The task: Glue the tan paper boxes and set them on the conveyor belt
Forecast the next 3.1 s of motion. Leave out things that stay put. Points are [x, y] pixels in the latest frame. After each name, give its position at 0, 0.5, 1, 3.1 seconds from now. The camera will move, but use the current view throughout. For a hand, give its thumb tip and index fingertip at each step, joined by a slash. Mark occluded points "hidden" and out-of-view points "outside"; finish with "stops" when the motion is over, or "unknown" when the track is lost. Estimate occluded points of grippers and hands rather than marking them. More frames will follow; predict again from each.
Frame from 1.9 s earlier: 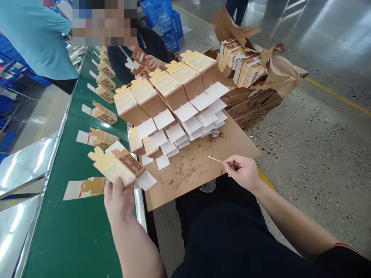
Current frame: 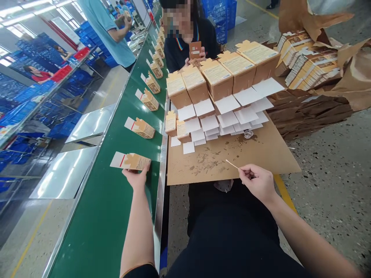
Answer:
thin wooden glue stick: [233, 165] [240, 163] [244, 164] [258, 136]
tan paper box: [136, 162] [149, 95] stops
tan paper box: hidden [167, 109] [167, 109] [167, 166]
right hand: [238, 169]/[239, 175] [246, 166]/[248, 173] [250, 168]/[250, 175] [262, 141]/[262, 144]

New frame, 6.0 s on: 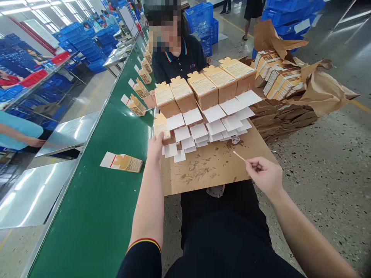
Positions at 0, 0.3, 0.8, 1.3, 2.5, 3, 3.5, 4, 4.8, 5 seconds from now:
thin wooden glue stick: [239, 156] [224, 158] [202, 182] [218, 177] [228, 165] [245, 141] [240, 140] [201, 182] [218, 174] [224, 172]
tan paper box: [161, 127] [164, 165] [174, 167] [185, 171] [128, 134] stops
tan paper box: hidden [162, 130] [162, 130] [162, 130] [161, 127] [168, 172] [175, 166] [177, 167] [182, 172] [168, 162]
left hand: [160, 134]/[158, 134] [171, 169]/[164, 160] [188, 173]/[175, 166] [195, 178]/[179, 172] [164, 128]/[164, 132] [172, 178]/[166, 168] [186, 174]/[175, 167] [189, 175]/[176, 167] [188, 181]/[175, 173] unknown
right hand: [244, 160]/[244, 165] [230, 164]/[230, 169] [208, 183]/[210, 189] [223, 180]/[224, 185] [232, 169]/[233, 174] [248, 143]/[252, 148] [242, 146]/[243, 149] [207, 185]/[209, 191] [223, 178]/[225, 184] [227, 175]/[229, 181]

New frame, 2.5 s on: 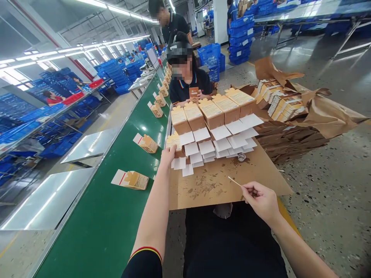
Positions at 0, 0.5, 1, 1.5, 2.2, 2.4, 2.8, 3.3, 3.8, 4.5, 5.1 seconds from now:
thin wooden glue stick: [235, 182] [251, 159] [246, 158] [208, 199] [225, 191] [231, 189] [235, 184] [240, 178] [258, 163] [246, 156] [210, 201]
tan paper box: [173, 142] [178, 183] [184, 178] [186, 179] [190, 184] [179, 174] [154, 150] stops
tan paper box: hidden [172, 154] [172, 154] [172, 154] [172, 154] [172, 154] [172, 154] [173, 154] [183, 193] [183, 187] [183, 183]
left hand: [176, 143]/[175, 146] [179, 192]/[174, 181] [193, 189]/[182, 181] [195, 189]/[183, 181] [195, 196]/[182, 187] unknown
right hand: [239, 186]/[241, 192] [255, 162]/[259, 167] [250, 164]/[250, 167] [214, 202]/[216, 209] [231, 196]/[232, 202] [235, 193]/[237, 200] [238, 187]/[241, 193] [243, 181]/[245, 188] [262, 169]/[264, 174] [247, 159]/[252, 162] [215, 204]/[217, 210]

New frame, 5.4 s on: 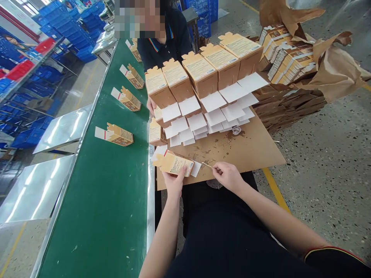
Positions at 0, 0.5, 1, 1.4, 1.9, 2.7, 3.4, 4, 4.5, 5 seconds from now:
thin wooden glue stick: [208, 165] [218, 166] [225, 164] [230, 158] [237, 153] [241, 128] [202, 171] [220, 168] [230, 162] [239, 150]
tan paper box: [176, 164] [190, 165] [121, 179] [114, 127] stops
tan paper box: hidden [161, 117] [161, 117] [161, 117] [160, 114] [177, 160] [175, 160] [161, 166] [114, 166] [114, 166]
tan paper box: hidden hidden hidden hidden hidden hidden hidden [149, 101] [149, 101] [158, 114]
left hand: [185, 165]/[169, 159] [195, 168]/[176, 167] [148, 170]/[124, 179] [128, 175]/[109, 180] [163, 111]/[162, 116] [187, 167]/[173, 158] [187, 166]/[176, 159] [174, 168]/[156, 165] [124, 177]/[101, 186] [161, 116]/[158, 120]
right hand: [214, 170]/[215, 175] [225, 170]/[224, 174] [229, 167]/[232, 173] [234, 162]/[236, 166] [242, 157]/[243, 161] [242, 129]/[247, 134] [208, 173]/[208, 178] [225, 172]/[226, 177] [235, 165]/[236, 171] [244, 155]/[244, 158]

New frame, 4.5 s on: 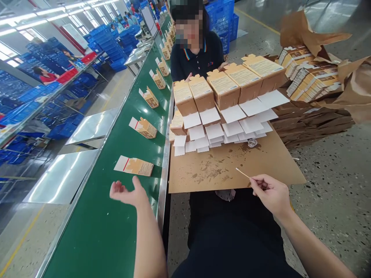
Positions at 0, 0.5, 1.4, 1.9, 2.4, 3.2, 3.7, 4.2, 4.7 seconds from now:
thin wooden glue stick: [243, 174] [254, 163] [217, 177] [225, 172] [231, 176] [249, 169] [229, 175] [212, 180] [225, 178]
tan paper box: [177, 124] [177, 120] [186, 162] [195, 167] [153, 169] [147, 126] stops
tan paper box: hidden hidden hidden hidden [176, 117] [178, 120] [168, 162] [182, 167] [193, 172]
left hand: [138, 175]/[118, 181] [178, 122]/[175, 126] [198, 169]/[187, 162] [205, 176]/[189, 165] [170, 168]/[150, 168] [175, 111]/[172, 115] [173, 167]/[170, 160] [190, 171]/[181, 166] [205, 180]/[189, 175]
right hand: [249, 178]/[249, 184] [259, 168]/[258, 172] [226, 181]/[226, 186] [230, 177]/[231, 182] [237, 181]/[237, 186] [253, 172]/[254, 178] [237, 179]/[236, 183] [218, 184]/[219, 190] [230, 181]/[232, 187]

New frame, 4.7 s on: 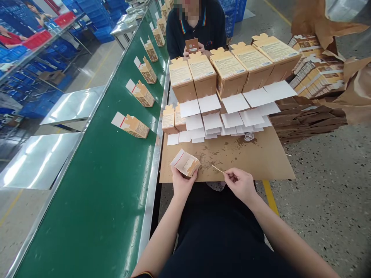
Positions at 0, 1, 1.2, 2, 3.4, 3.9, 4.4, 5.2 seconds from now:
thin wooden glue stick: [219, 170] [230, 163] [232, 164] [238, 164] [226, 167] [245, 160] [254, 139] [199, 175]
tan paper box: [187, 163] [128, 151] stops
tan paper box: [169, 119] [169, 119] [166, 121] [157, 130] [122, 162] [121, 154] stops
tan paper box: hidden hidden hidden hidden [156, 85] [156, 85] [159, 98] [173, 153]
left hand: [198, 171]/[182, 165] [161, 120]/[164, 123] unknown
right hand: [223, 173]/[224, 179] [234, 167]/[235, 173] [237, 168]/[238, 173] [244, 170]/[244, 175] [231, 171]/[231, 177] [250, 165]/[250, 169] [257, 143]/[260, 147] [204, 178]/[205, 183]

